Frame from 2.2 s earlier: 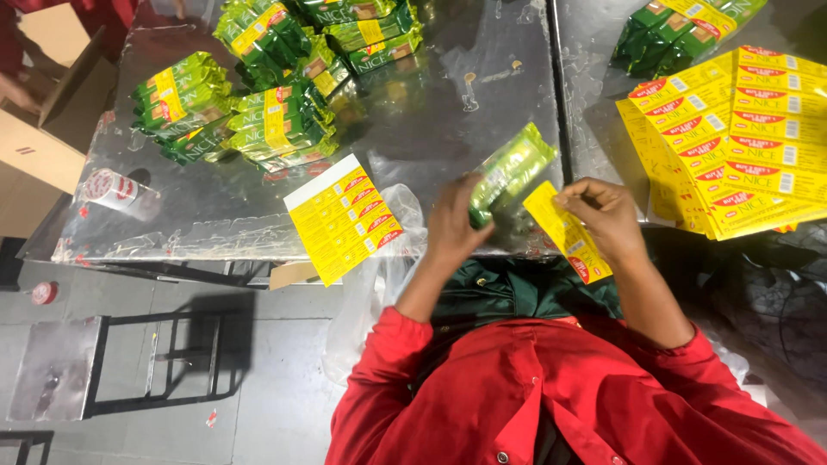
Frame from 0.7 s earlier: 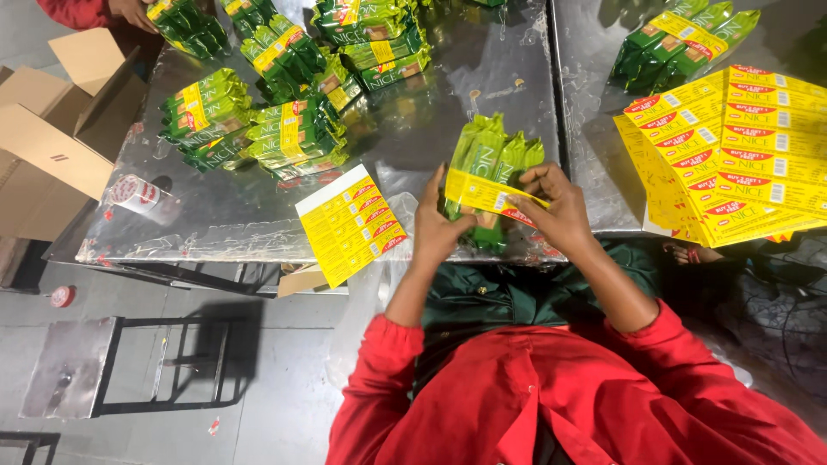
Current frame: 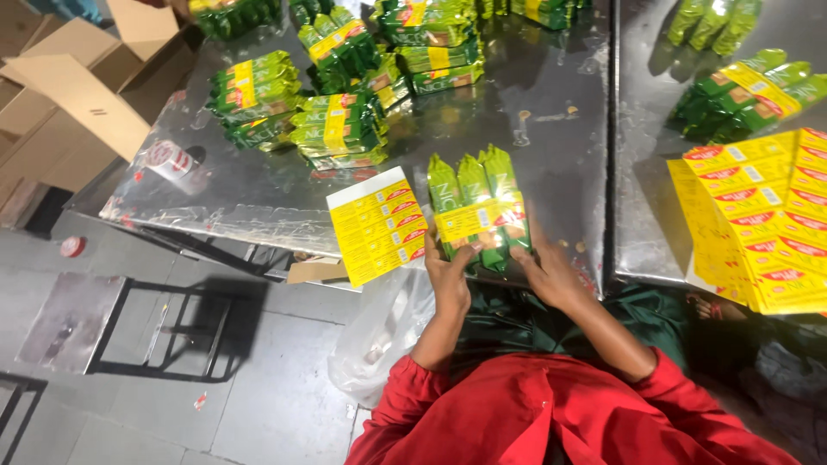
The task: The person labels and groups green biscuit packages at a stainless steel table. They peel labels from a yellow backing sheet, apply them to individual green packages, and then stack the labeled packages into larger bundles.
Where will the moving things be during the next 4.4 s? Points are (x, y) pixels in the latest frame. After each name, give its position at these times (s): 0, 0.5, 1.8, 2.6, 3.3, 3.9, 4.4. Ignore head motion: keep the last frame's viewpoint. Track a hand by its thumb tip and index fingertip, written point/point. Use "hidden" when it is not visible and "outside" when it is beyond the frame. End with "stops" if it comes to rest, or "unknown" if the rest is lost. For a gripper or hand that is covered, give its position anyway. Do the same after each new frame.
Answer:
bundle of green biscuit packs: (478, 211) (325, 107) (279, 52) stops
yellow label strip: (479, 217) (324, 106) (258, 31) stops
stacked green biscuit bundles with yellow bands: (749, 97) (749, 97) (749, 97) (749, 97) (749, 50) (588, 44) (411, 70)
left hand: (474, 245)/(441, 215) (346, 136)/(323, 141) (333, 25)/(294, 19) (406, 33)/outside (819, 90)/outside (627, 54)/(599, 3) (446, 75)/(420, 39)
right hand: (512, 253)/(527, 208) (522, 264)/(530, 230) (509, 265)/(518, 229) (519, 270)/(524, 234) (537, 266)/(541, 232) stops

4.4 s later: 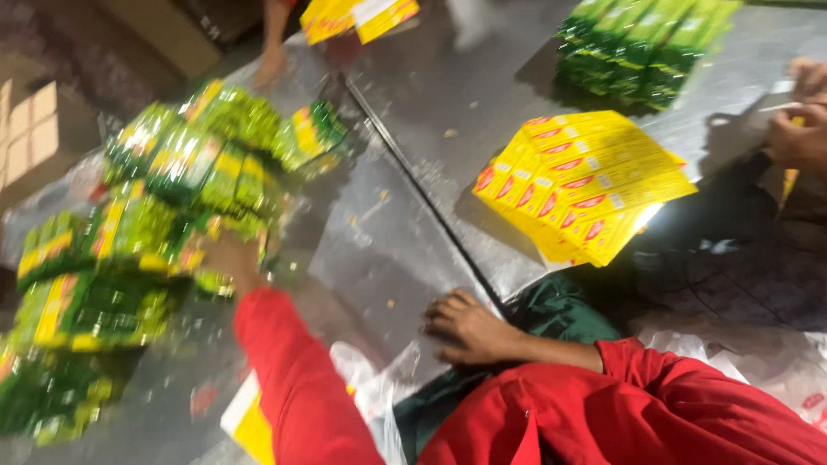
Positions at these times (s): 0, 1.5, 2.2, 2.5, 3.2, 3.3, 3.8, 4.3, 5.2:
stacked green biscuit bundles with yellow bands: (226, 252) (194, 264) stops
left hand: (264, 235)/(220, 221) (355, 259)/(332, 239) (350, 256)/(336, 237) (352, 257)/(335, 238) (352, 257)/(330, 242) (352, 257)/(330, 242) stops
right hand: (441, 357)/(427, 329) (331, 275)/(327, 244) (330, 273)/(323, 241) stops

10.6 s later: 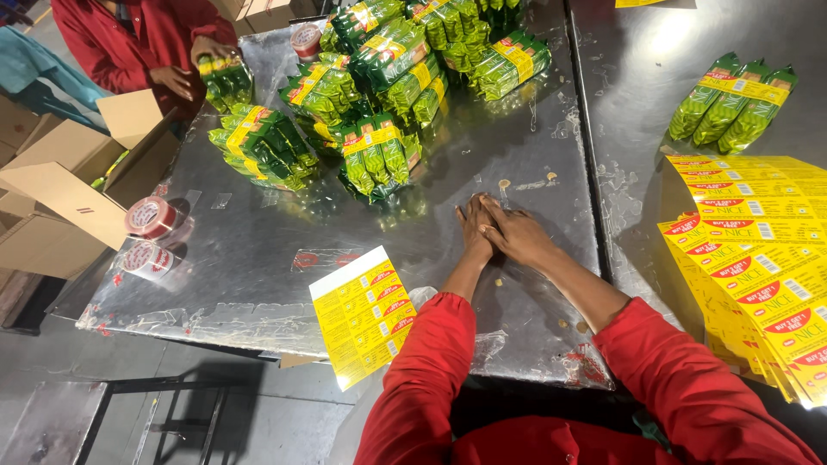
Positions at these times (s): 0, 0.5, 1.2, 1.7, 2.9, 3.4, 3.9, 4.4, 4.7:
stacked green biscuit bundles with yellow bands: (377, 155) (377, 155) (377, 155) (377, 155) (377, 155) (377, 155) (377, 155) (377, 155) (297, 179)
green biscuit bundle with yellow band: (733, 101) (733, 101) (733, 101) (738, 96) (458, 163) (451, 168) (444, 175) (411, 198) (360, 190)
stack of unlabeled green biscuit packs: hidden hidden outside outside outside outside (677, 78) (556, 149) (517, 170)
left hand: (500, 212)/(494, 199) (501, 214)/(496, 201) (508, 211)/(493, 193) (524, 214)/(492, 182) (522, 201)/(495, 176) (521, 200)/(492, 176) (495, 192)/(474, 182) (444, 205)/(429, 193) (392, 193)/(370, 181)
right hand: (483, 228)/(487, 195) (483, 228)/(487, 196) (493, 216)/(499, 184) (661, 84)/(711, 49) outside (754, 127)/(803, 76) (590, 179)/(593, 124) (530, 261)/(525, 204) (506, 289)/(503, 236)

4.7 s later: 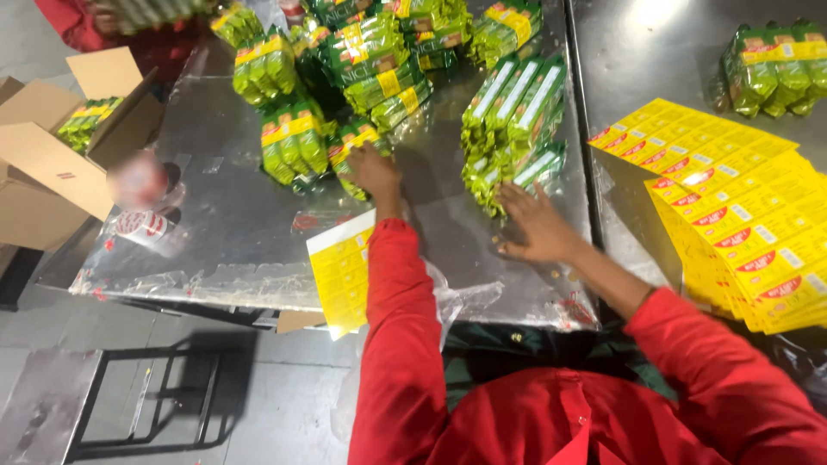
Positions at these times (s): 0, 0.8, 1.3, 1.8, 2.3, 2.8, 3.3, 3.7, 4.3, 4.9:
stacked green biscuit bundles with yellow bands: (295, 142) (233, 164) stops
green biscuit bundle with yellow band: (358, 155) (293, 148) stops
stack of unlabeled green biscuit packs: (513, 127) (493, 103) (484, 160) (491, 264) (479, 247) (483, 236) (482, 227) (481, 243) (472, 252) (445, 292)
left hand: (389, 158)/(368, 145) (421, 75)/(416, 72) (426, 131)/(450, 131) (430, 288)/(410, 250) (471, 255)/(453, 227) (479, 254)/(465, 232) (458, 238)/(456, 226) (455, 256)/(458, 249) (438, 258)/(440, 262) (328, 319)/(313, 312)
right hand: (501, 249)/(499, 197) (491, 234)/(493, 201) (507, 220)/(522, 222) (568, 213)/(554, 212) (472, 269)/(471, 234) (466, 262)/(461, 215) (475, 253)/(468, 215) (464, 241)/(476, 185) (453, 212)/(453, 172) (388, 350)/(366, 316)

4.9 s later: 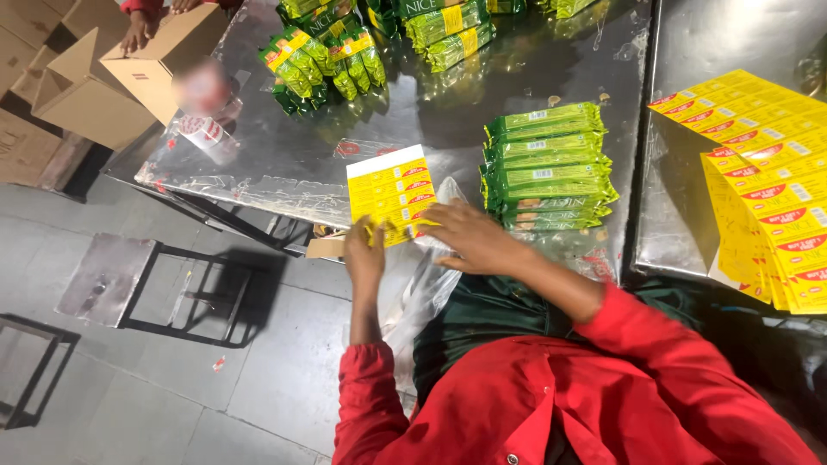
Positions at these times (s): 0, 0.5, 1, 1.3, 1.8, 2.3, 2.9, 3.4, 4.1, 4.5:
partly used sheet of yellow labels: (393, 194) (412, 249) (565, 279) (449, 180) (485, 210) (482, 226) (473, 248) (458, 265) (424, 224) (425, 219)
yellow label strip: hidden hidden hidden hidden hidden hidden hidden (467, 265) (595, 158) (527, 240)
left hand: (382, 225)/(369, 216) (367, 238)/(362, 223) (450, 262)/(462, 245) (409, 238)/(408, 225) (477, 261)/(477, 251) (475, 275)/(470, 260) (484, 280)/(474, 272) (428, 248)/(441, 242) (388, 221)/(364, 219) (488, 206)/(485, 186)
right hand: (438, 259)/(423, 223) (458, 256)/(440, 254) (577, 230)/(575, 228) (631, 163)/(637, 153) (484, 253)/(476, 234) (474, 274)/(473, 254) (496, 257)/(497, 251) (479, 294)/(471, 285) (688, 249)/(663, 228) (559, 289)/(553, 274)

